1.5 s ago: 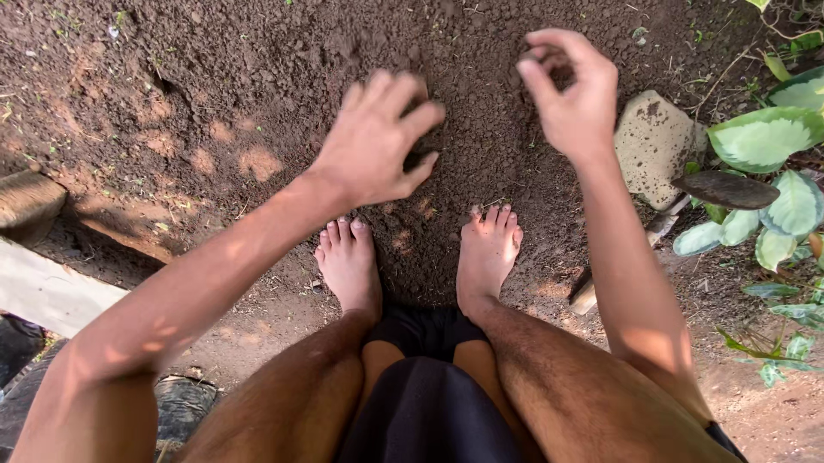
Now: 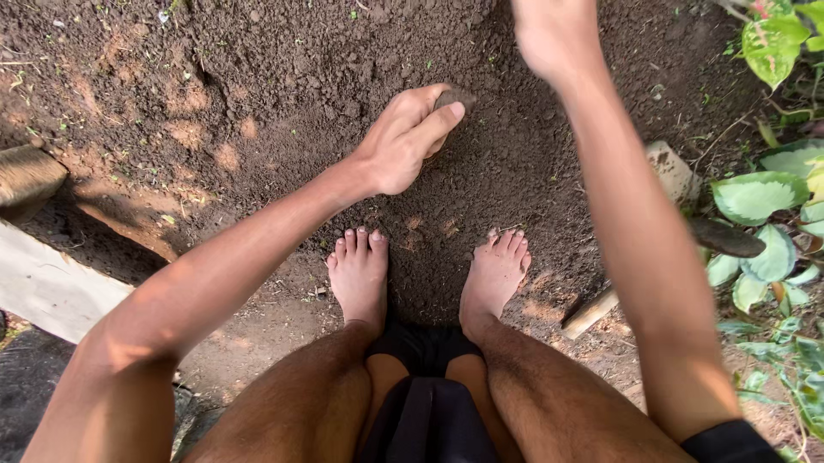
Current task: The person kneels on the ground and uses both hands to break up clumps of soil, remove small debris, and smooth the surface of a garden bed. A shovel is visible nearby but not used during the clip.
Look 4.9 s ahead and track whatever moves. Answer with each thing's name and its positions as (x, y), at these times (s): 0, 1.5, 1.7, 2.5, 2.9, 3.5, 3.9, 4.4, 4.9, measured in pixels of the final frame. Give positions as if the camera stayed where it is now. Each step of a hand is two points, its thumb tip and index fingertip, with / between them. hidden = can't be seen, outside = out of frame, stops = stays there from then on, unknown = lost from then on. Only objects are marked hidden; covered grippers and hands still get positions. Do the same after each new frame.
clump of dark soil: hidden hidden hidden (240, 112) (258, 127) (338, 121) (337, 114) (362, 131) (373, 137)
left hand: (455, 110)/(440, 133) (125, 27)/(61, 15) (214, 104)/(135, 71) (263, 120)/(221, 91) (240, 98)/(271, 105) (325, 67)/(343, 104) (330, 65)/(347, 115) (372, 87)/(387, 120) (381, 93)/(403, 115)
right hand: outside/(515, 22) (526, 148)/(564, 108) (527, 167)/(575, 129) (514, 173)/(552, 129) stops

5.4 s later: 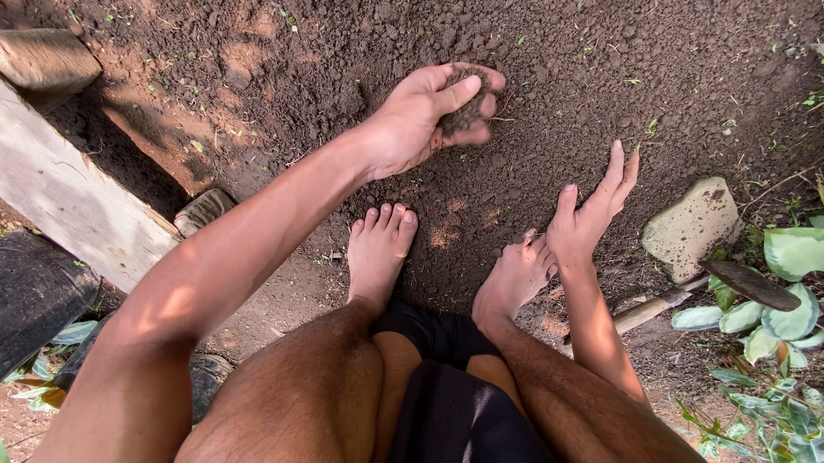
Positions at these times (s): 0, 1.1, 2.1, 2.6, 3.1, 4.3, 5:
clump of dark soil: hidden hidden hidden hidden (399, 123) (523, 149) (493, 185)
left hand: (469, 75)/(490, 86) (484, 79)/(464, 126) (377, 126)/(370, 80) (426, 117)/(419, 70) (407, 146)/(418, 110) (521, 115)/(536, 145) (519, 131)/(526, 176)
right hand: (570, 187)/(621, 145) (569, 187)/(622, 145) (577, 181)/(628, 145) (572, 187)/(623, 144) (569, 186)/(619, 144) (553, 190)/(616, 130) (513, 183)/(513, 165)

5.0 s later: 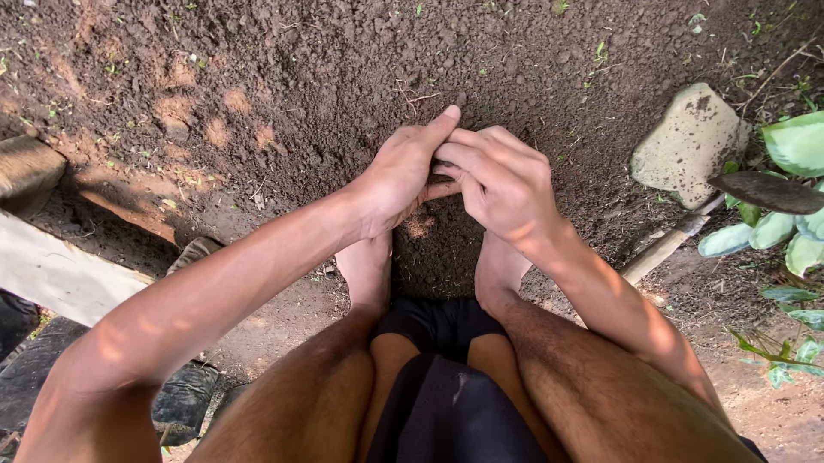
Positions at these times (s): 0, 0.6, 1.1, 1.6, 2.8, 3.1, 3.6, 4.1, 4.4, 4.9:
clump of dark soil: (438, 171) (456, 164) (441, 144) (442, 143) (428, 138) (438, 151) (424, 137) (423, 134) (410, 135) (407, 136)
left hand: (447, 109)/(474, 151) (478, 134)/(499, 151) (475, 141)/(484, 134) (468, 136)/(472, 152) (448, 143)/(463, 131) (443, 107)/(466, 139) (448, 119)/(453, 132) (446, 132)/(452, 123) (438, 98)/(426, 131) (423, 90)/(447, 93)
right hand: (457, 163)/(446, 146) (531, 129)/(522, 121) (622, 103)/(601, 145) (554, 134)/(537, 142) (538, 128)/(525, 122) (538, 143)/(525, 119) (539, 135)/(526, 154) (550, 131)/(539, 133) (561, 131)/(555, 114) (572, 121)/(546, 107)

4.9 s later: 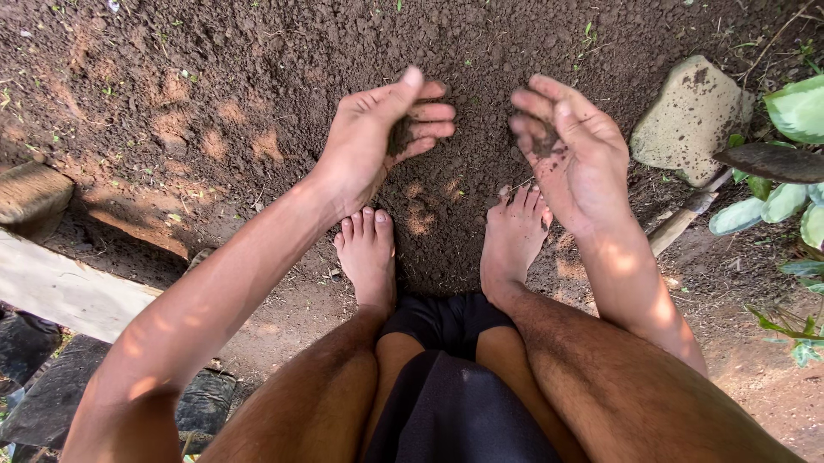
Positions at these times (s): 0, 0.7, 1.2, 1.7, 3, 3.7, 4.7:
left hand: (412, 85)/(438, 86) (416, 112)/(421, 127) (455, 198)/(373, 126) (339, 152)/(324, 141) (312, 47)/(344, 38) (396, 101)/(400, 87) (424, 116)/(433, 102)
right hand: (568, 104)/(541, 92) (579, 104)/(562, 98) (476, 119)/(523, 45) (470, 84)/(449, 93) (540, 50)/(534, 29) (474, 82)/(470, 71) (462, 97)/(461, 56)

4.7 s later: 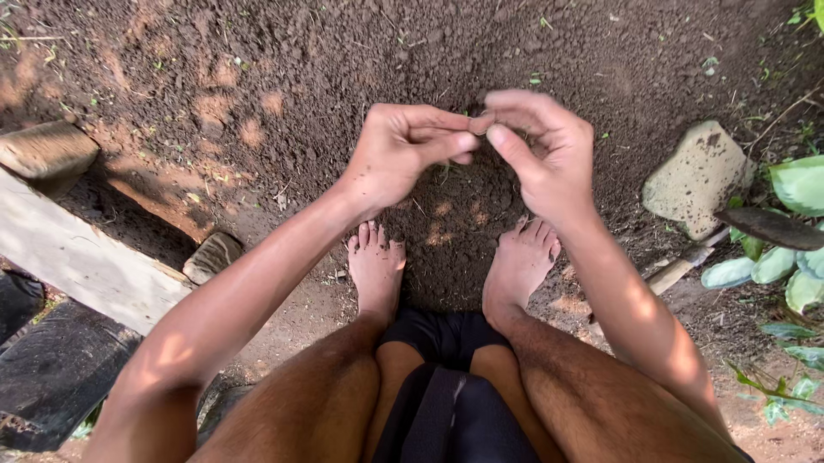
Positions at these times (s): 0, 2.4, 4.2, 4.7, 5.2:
gray plastic bucket: hidden outside (77, 135) stops
left hand: (458, 140)/(468, 128) (241, 41)/outside (442, 143)/(407, 99) (463, 13)/(471, 28) (424, 32)/(467, 44)
right hand: (496, 129)/(502, 92) outside (522, 129)/(544, 93) unknown

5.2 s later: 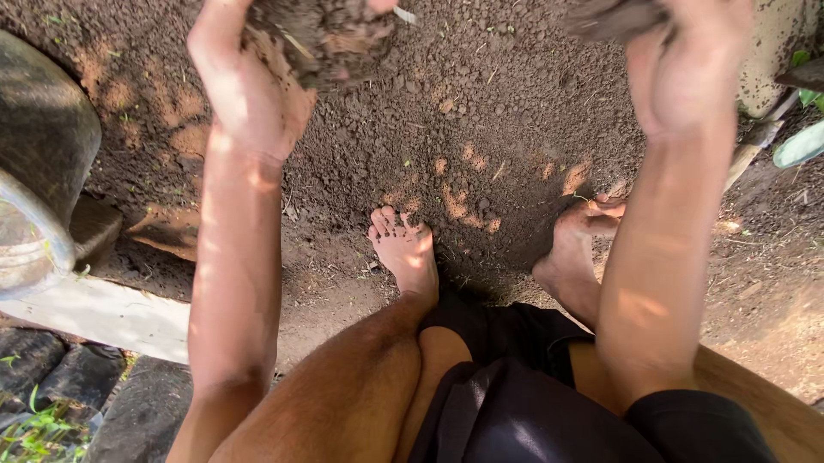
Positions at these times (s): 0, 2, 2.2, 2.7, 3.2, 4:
thin pale twig: hidden (331, 2) (330, 23) hidden hidden hidden
left hand: outside (316, 30)/(297, 21) (317, 51)/(306, 48) (204, 68)/(206, 58) unknown

